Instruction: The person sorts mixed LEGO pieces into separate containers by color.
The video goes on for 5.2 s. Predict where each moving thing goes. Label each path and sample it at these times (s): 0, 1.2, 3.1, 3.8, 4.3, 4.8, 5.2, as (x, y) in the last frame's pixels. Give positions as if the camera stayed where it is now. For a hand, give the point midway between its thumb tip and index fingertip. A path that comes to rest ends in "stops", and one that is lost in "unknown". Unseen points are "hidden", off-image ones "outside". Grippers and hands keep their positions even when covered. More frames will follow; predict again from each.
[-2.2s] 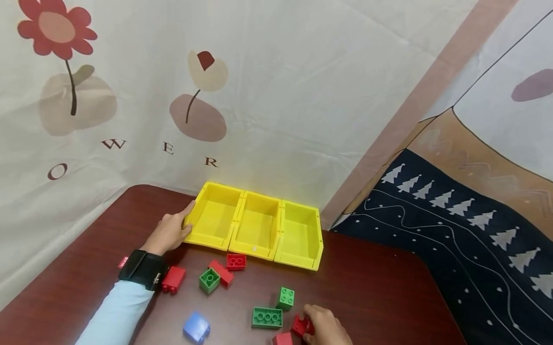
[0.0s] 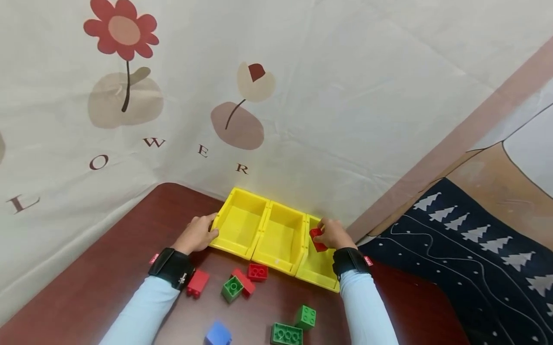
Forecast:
long red brick: (317, 239) (314, 248) stops
square red brick: hidden hidden outside (309, 339) (315, 325) (329, 256) (326, 236)
right hand: (317, 237) (310, 243) outside unknown

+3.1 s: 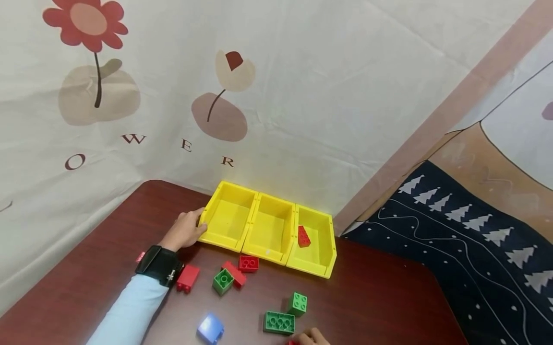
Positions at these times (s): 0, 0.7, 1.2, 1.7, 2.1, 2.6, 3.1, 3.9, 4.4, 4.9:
square red brick: (294, 343) (301, 325) (306, 311) (318, 244) (314, 225) (307, 223) (304, 226) stops

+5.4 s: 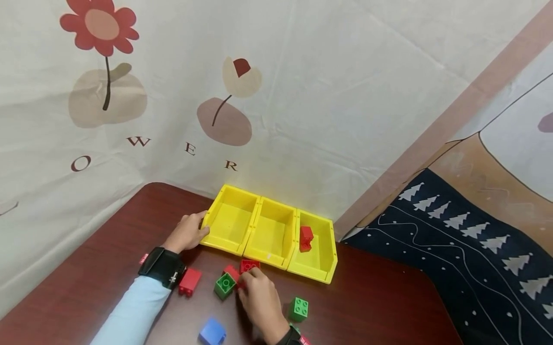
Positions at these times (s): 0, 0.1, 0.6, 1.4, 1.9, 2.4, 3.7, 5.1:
long red brick: (234, 276) (235, 276) (249, 267) (322, 235) (315, 237) stops
right hand: (239, 290) (239, 290) (256, 275) (326, 240) (318, 242) (318, 239) (272, 246) (255, 279)

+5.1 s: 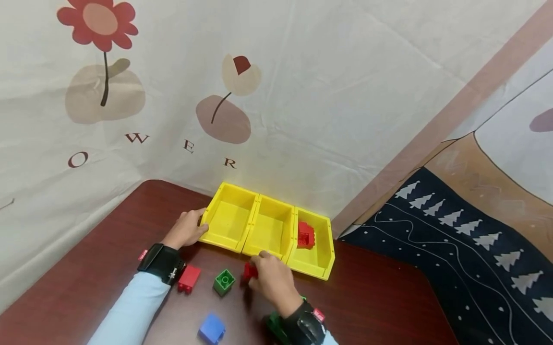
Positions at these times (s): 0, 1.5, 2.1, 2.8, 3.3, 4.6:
medium red brick: (250, 271) (300, 251) (302, 255) stops
square red brick: (189, 278) (189, 278) (189, 278) (189, 278) (183, 280) (238, 246)
right hand: (255, 276) (301, 258) (299, 249) (194, 282) (186, 283) (236, 248)

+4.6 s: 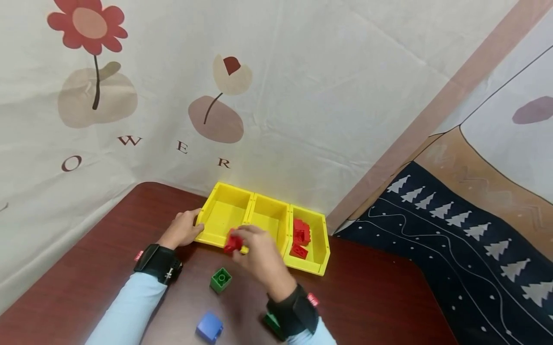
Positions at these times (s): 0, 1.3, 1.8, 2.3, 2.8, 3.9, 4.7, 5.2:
square red brick: (233, 243) (303, 238) stops
square green brick: (294, 300) (294, 300) (294, 300) (294, 300) (294, 300) (295, 300) (278, 218) (259, 220)
right hand: (231, 245) (304, 242) (299, 243) (300, 242) (301, 260) (292, 305) (273, 218) (260, 218)

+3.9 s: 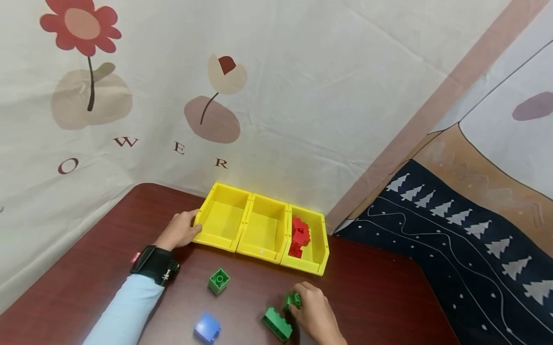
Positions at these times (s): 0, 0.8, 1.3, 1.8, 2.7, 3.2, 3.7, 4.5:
square green brick: (294, 301) (275, 218) (258, 220) (256, 225) (257, 224) (258, 224) (258, 224) hidden
square green brick: (219, 281) (219, 281) (219, 281) (219, 281) (219, 281) (214, 283) (215, 285) (249, 229)
right hand: (291, 306) (271, 219) (258, 218) (257, 223) (247, 216) (215, 285) (220, 289) (240, 228)

